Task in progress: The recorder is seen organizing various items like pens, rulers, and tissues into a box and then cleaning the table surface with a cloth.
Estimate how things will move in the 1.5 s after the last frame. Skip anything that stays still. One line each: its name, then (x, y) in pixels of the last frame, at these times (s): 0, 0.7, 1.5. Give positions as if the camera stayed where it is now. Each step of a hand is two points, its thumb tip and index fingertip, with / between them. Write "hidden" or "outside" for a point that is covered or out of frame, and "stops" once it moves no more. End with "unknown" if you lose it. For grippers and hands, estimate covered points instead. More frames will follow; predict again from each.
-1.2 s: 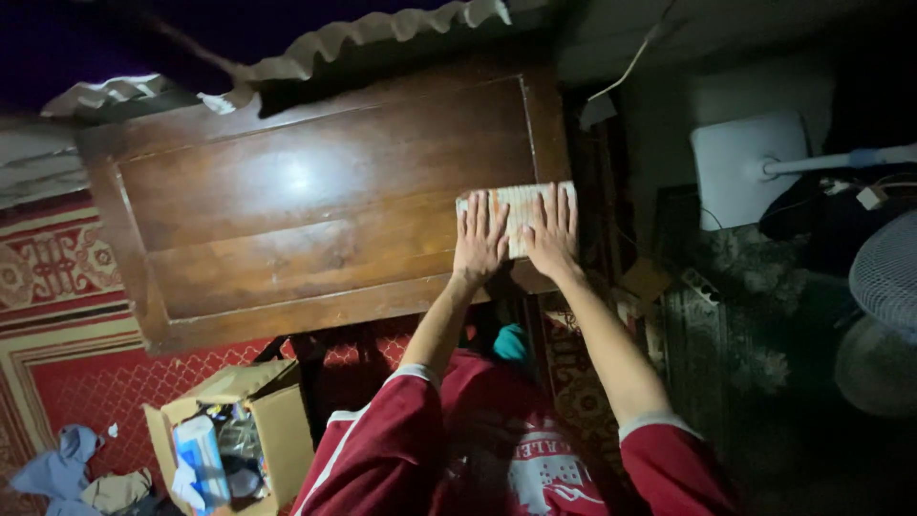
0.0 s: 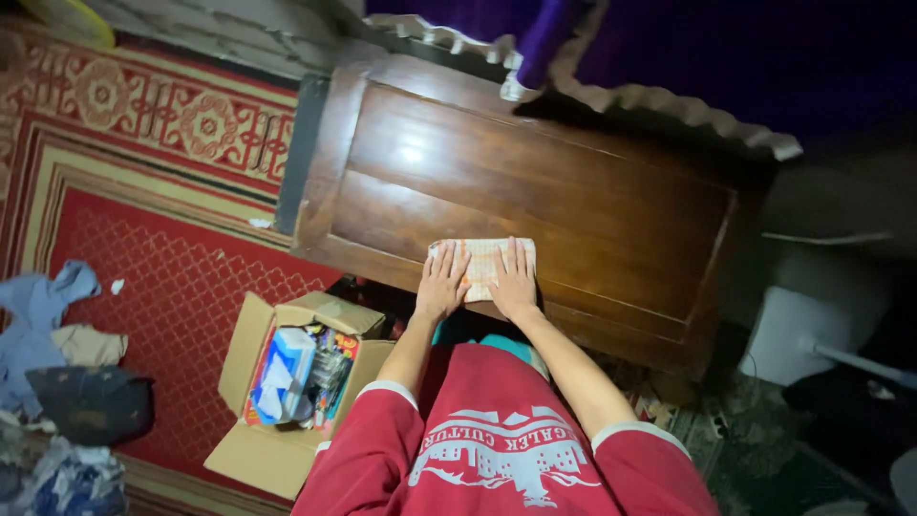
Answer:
white and orange checked cloth: (483, 267) (353, 211) (376, 197)
left hand: (472, 285)/(469, 251) (356, 233)/(333, 207) (369, 217)/(358, 192)
right hand: (487, 283)/(500, 246) (365, 220)/(354, 184) (388, 211)/(385, 175)

